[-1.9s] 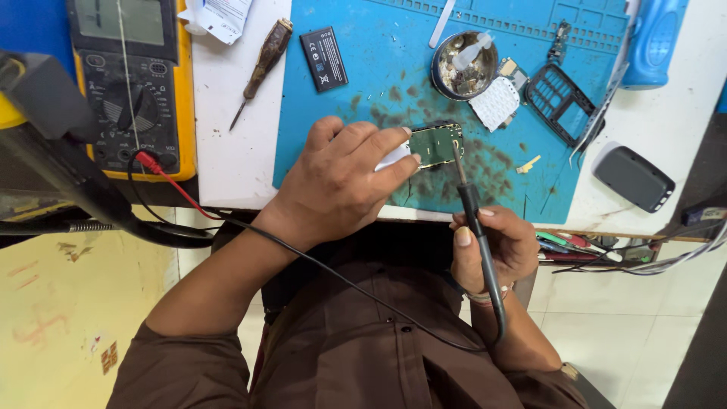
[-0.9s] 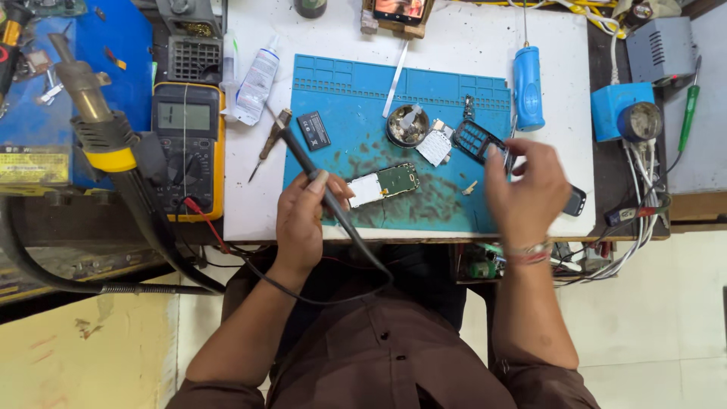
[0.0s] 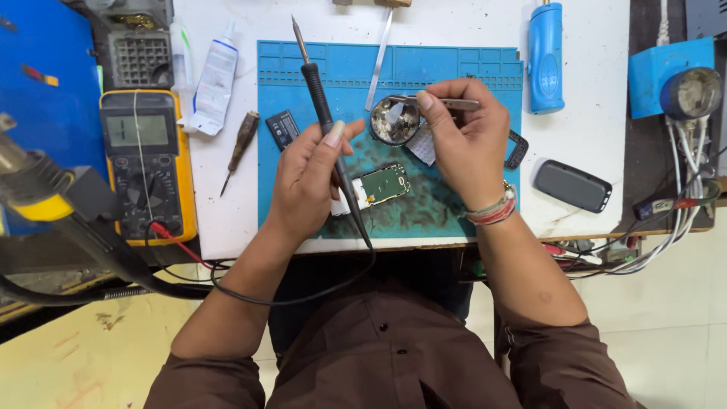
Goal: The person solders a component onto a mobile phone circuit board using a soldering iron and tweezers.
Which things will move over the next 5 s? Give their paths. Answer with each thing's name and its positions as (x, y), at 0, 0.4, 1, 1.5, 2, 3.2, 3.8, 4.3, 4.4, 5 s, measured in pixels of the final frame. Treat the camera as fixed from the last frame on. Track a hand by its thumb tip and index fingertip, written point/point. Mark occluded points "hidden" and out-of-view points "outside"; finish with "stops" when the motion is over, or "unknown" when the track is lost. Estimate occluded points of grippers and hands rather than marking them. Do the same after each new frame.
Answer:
black soldering iron: (327, 125) (340, 119) (342, 125) (320, 131) (374, 204) (396, 178) (515, 185) (488, 193) (476, 190) (449, 227)
metal tweezers: (437, 102) (429, 106) (440, 105) (442, 136) (396, 221) (414, 206) (335, 191) (326, 194) (325, 195) (315, 198)
left hand: (334, 131)/(346, 155) (347, 129)/(367, 142) (349, 133)/(366, 150) (323, 151)/(348, 150) (385, 236)/(370, 214) (372, 205)/(381, 176) (342, 207)/(332, 192) (378, 245)/(376, 221) (378, 247)/(378, 227) (335, 200)/(320, 202)
right hand: (423, 99)/(430, 97) (415, 99)/(421, 99) (429, 95)/(434, 97) (442, 145)/(447, 130) (397, 240)/(395, 195) (417, 228)/(430, 189) (449, 240)/(467, 222) (392, 233)/(435, 239) (389, 238)/(431, 241) (451, 246)/(457, 221)

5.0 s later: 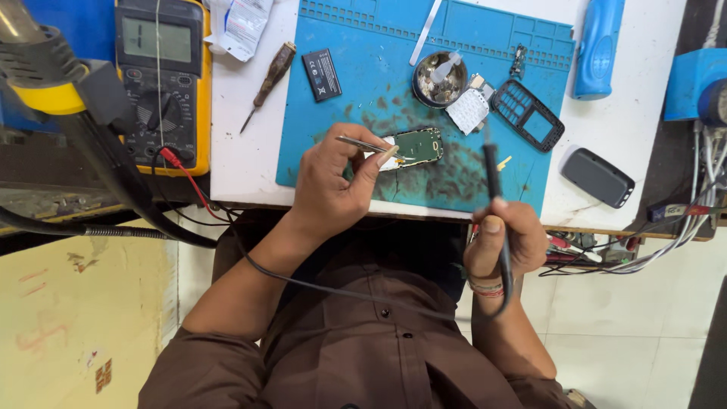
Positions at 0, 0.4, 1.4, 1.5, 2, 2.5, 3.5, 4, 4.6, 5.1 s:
black soldering iron: (495, 199) (467, 217) (446, 226) stops
metal tweezers: (366, 145) (373, 156) (375, 160) (374, 159) (377, 162) stops
left hand: (385, 152)/(370, 151) (387, 160)/(378, 150) (387, 164)/(379, 152) (387, 163)/(378, 151) (387, 166)/(382, 154) stops
right hand: (497, 218)/(503, 194) (460, 211)/(474, 201) (437, 217)/(447, 216) stops

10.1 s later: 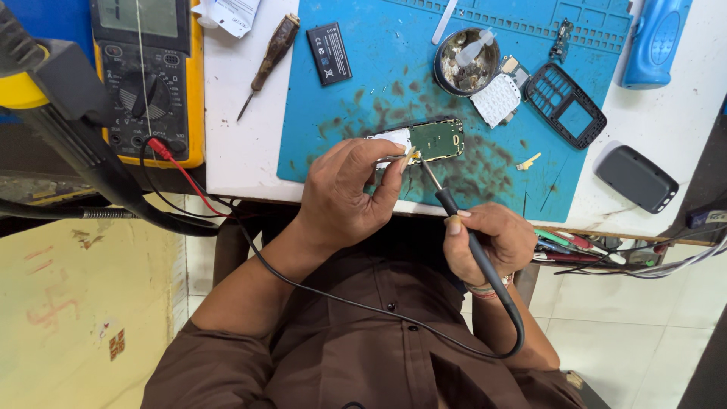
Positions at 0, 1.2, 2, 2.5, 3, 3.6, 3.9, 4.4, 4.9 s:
black soldering iron: (463, 225) (471, 227) (461, 164) (462, 225) (452, 225) stops
metal tweezers: (391, 158) (390, 158) (342, 151) (356, 157) (361, 155) stops
left hand: (402, 163)/(398, 149) (401, 163)/(397, 148) (369, 157)/(348, 139) (376, 162)/(362, 148) (380, 158)/(368, 145) stops
right hand: (454, 216)/(465, 216) (466, 216)/(477, 211) (410, 176)/(446, 139) (448, 215)/(458, 204) (437, 216)/(446, 210) (436, 215)/(444, 211) (436, 214)/(443, 211) (436, 216)/(443, 212) (434, 222)/(430, 217)

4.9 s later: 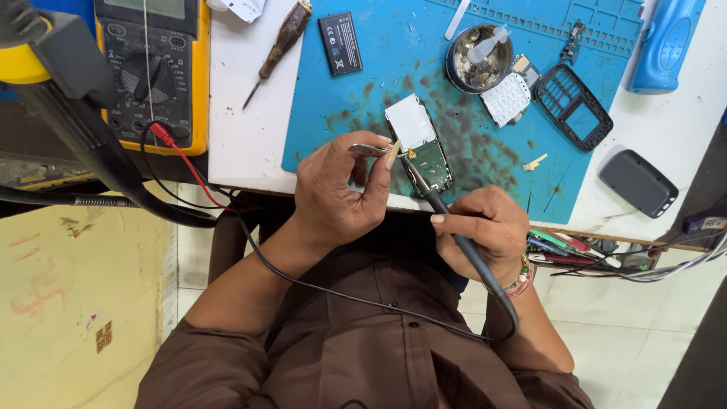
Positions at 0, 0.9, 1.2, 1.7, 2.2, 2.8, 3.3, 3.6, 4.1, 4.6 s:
black soldering iron: (454, 227) (460, 226) (469, 229) (457, 180) (461, 157) (475, 214) (455, 215) stops
metal tweezers: (374, 150) (374, 152) (373, 151) (371, 159) (359, 167) (382, 164) (388, 172) stops
green phone circuit board: (418, 144) (418, 144) (418, 144) (411, 147) (408, 145) (406, 136) stops
left hand: (391, 155)/(382, 141) (390, 156)/(382, 141) (390, 157)/(382, 142) (388, 161)/(376, 148) (382, 165)/(370, 154) (399, 157)/(387, 146) (402, 165)/(397, 146) stops
right hand: (441, 221)/(439, 216) (442, 218)/(450, 212) (452, 219)/(461, 212) (403, 189)/(447, 159) (435, 164)/(448, 132) (456, 192)/(474, 183) (437, 192)/(453, 193) stops

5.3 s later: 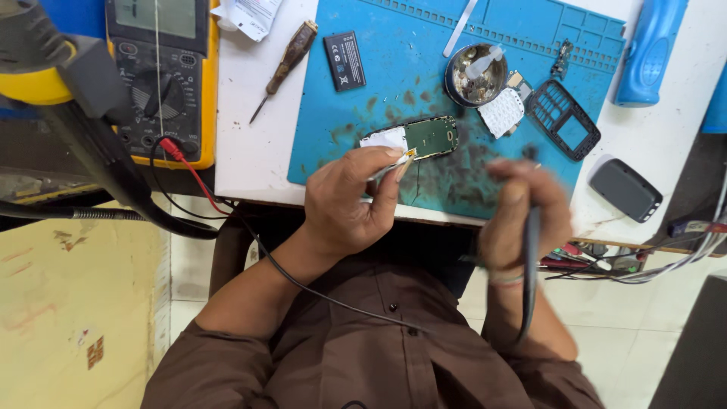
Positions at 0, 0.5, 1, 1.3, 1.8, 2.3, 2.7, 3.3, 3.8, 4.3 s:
black soldering iron: (532, 199) (578, 101) outside (544, 191) (462, 229) (459, 224) stops
metal tweezers: (385, 172) (331, 150) (335, 149) (373, 159) (388, 165) (391, 178) stops
left hand: (399, 169)/(390, 153) (360, 157)/(339, 139) (365, 159)/(344, 138) (390, 167)/(379, 153) (399, 168)/(392, 155) (404, 173)/(399, 157) stops

